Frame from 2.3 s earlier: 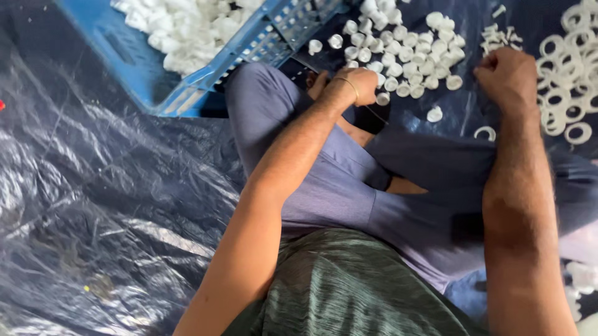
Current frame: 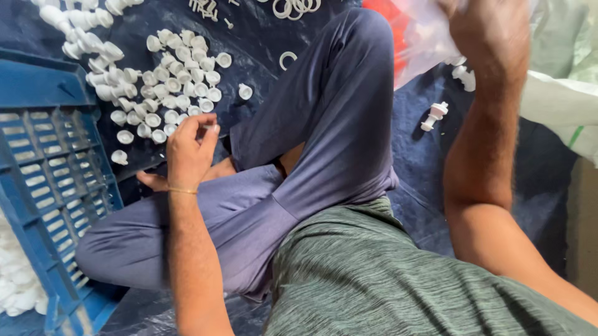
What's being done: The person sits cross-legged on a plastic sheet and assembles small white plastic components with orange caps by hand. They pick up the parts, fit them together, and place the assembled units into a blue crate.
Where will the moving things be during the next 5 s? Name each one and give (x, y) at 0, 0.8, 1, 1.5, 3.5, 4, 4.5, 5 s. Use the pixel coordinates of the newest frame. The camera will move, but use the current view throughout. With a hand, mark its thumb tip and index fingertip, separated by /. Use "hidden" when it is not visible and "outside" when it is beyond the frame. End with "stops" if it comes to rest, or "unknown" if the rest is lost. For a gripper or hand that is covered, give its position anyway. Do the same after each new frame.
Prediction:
clear plastic bag of orange caps: (425, 33) (436, 33) (438, 14) outside (449, 43) stops
handful of orange caps: hidden hidden hidden hidden hidden (244, 38) (232, 42) (232, 42)
left hand: (215, 126)/(212, 118) (211, 124)/(208, 115) (212, 123)/(210, 115) (216, 121)/(210, 114) (219, 110)/(213, 107) unknown
right hand: (441, 10)/outside (413, 14)/(388, 19) outside outside unknown

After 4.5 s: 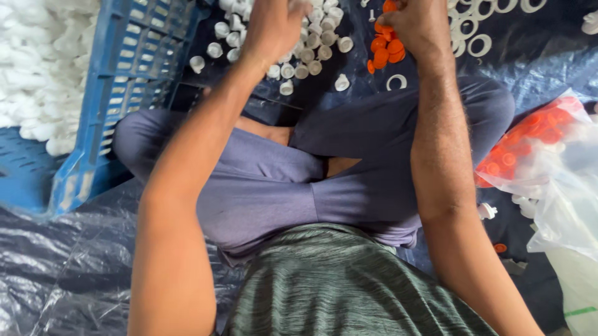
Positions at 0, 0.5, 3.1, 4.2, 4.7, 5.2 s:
right hand: (380, 20)/(393, 5) (367, 34)/(369, 12) unknown

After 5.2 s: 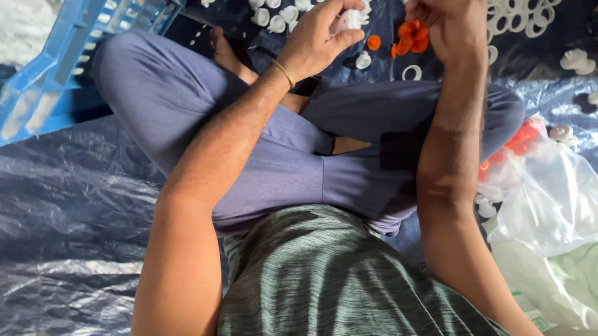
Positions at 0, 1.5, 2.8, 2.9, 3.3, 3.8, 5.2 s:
white plastic tap body: (349, 21) (343, 24) (327, 30) (335, 27) outside (305, 4) (340, 43)
left hand: (363, 35)/(359, 9) (339, 33)/(337, 15) (322, 33)/(327, 12) (330, 35)/(335, 14) outside outside (346, 54)/(340, 34)

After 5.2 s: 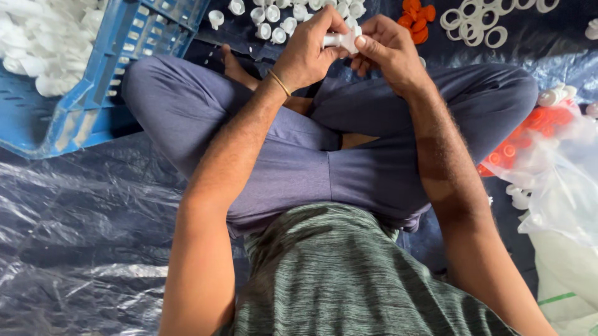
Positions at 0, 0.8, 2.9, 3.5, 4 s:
white plastic tap body: (342, 40) (348, 49) (363, 37) (337, 51) (335, 45)
left hand: (349, 49)/(341, 31) (352, 54)/(345, 38) outside (343, 61)/(341, 41) (336, 60)/(336, 44)
right hand: (361, 38)/(359, 35) (359, 31)/(361, 54) (376, 14)/(368, 21) (346, 36)/(357, 33) (340, 33)/(346, 39)

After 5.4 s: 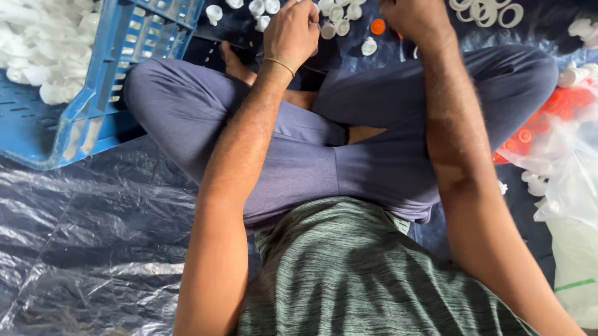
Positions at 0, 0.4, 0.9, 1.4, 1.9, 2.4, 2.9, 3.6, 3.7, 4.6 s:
white plastic tap body: hidden hidden hidden hidden (324, 19) (330, 24) (332, 15) (335, 27) (336, 28) (336, 22)
orange cap: hidden hidden outside outside (348, 15) (342, 23) (337, 15) (337, 27) (336, 28) (337, 20)
left hand: (312, 22)/(312, 20) (315, 48)/(309, 28) outside outside (330, 35)/(320, 4) (352, 38)/(343, 8) (350, 32)/(344, 2) (348, 42)/(348, 5) (346, 45)/outside (344, 32)/(345, 6)
right hand: (385, 8)/(386, 3) (376, 19)/(379, 14) (382, 2)/outside outside (352, 22)/(352, 6) (342, 25)/(344, 16) (339, 23)/(338, 11) (345, 27)/(344, 18) (343, 30)/(344, 20) (364, 4)/outside

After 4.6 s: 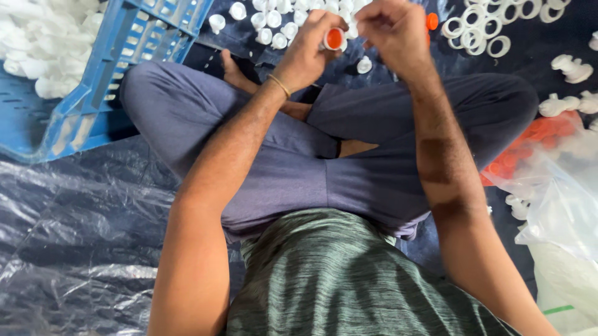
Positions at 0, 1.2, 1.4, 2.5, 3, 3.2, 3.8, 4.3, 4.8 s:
white plastic tap body: (333, 40) (309, 40) (313, 42) (333, 31) (331, 38) (332, 36) (332, 32) (341, 43) (345, 55)
orange cap: (334, 38) (308, 39) (312, 42) hidden hidden hidden hidden hidden hidden
white plastic cap: hidden (353, 53) (341, 37) (340, 26) (338, 36) (340, 35) (341, 29) (347, 41) hidden
white plastic ring: hidden hidden hidden hidden hidden hidden outside (351, 40) (350, 52)
left hand: (340, 51)/(341, 26) (328, 39)/(324, 42) (331, 42)/(328, 40) (348, 45)/(335, 19) (341, 51)/(341, 24) (340, 48)/(339, 26) (344, 45)/(339, 16) (342, 50)/(345, 14) (337, 62)/(350, 25)
right hand: (360, 26)/(359, 19) (348, 54)/(348, 46) (342, 45)/(343, 32) (348, 33)/(351, 21) (348, 42)/(346, 31) (363, 28)/(361, 21) outside (345, 58)/(349, 26) (350, 48)/(358, 55)

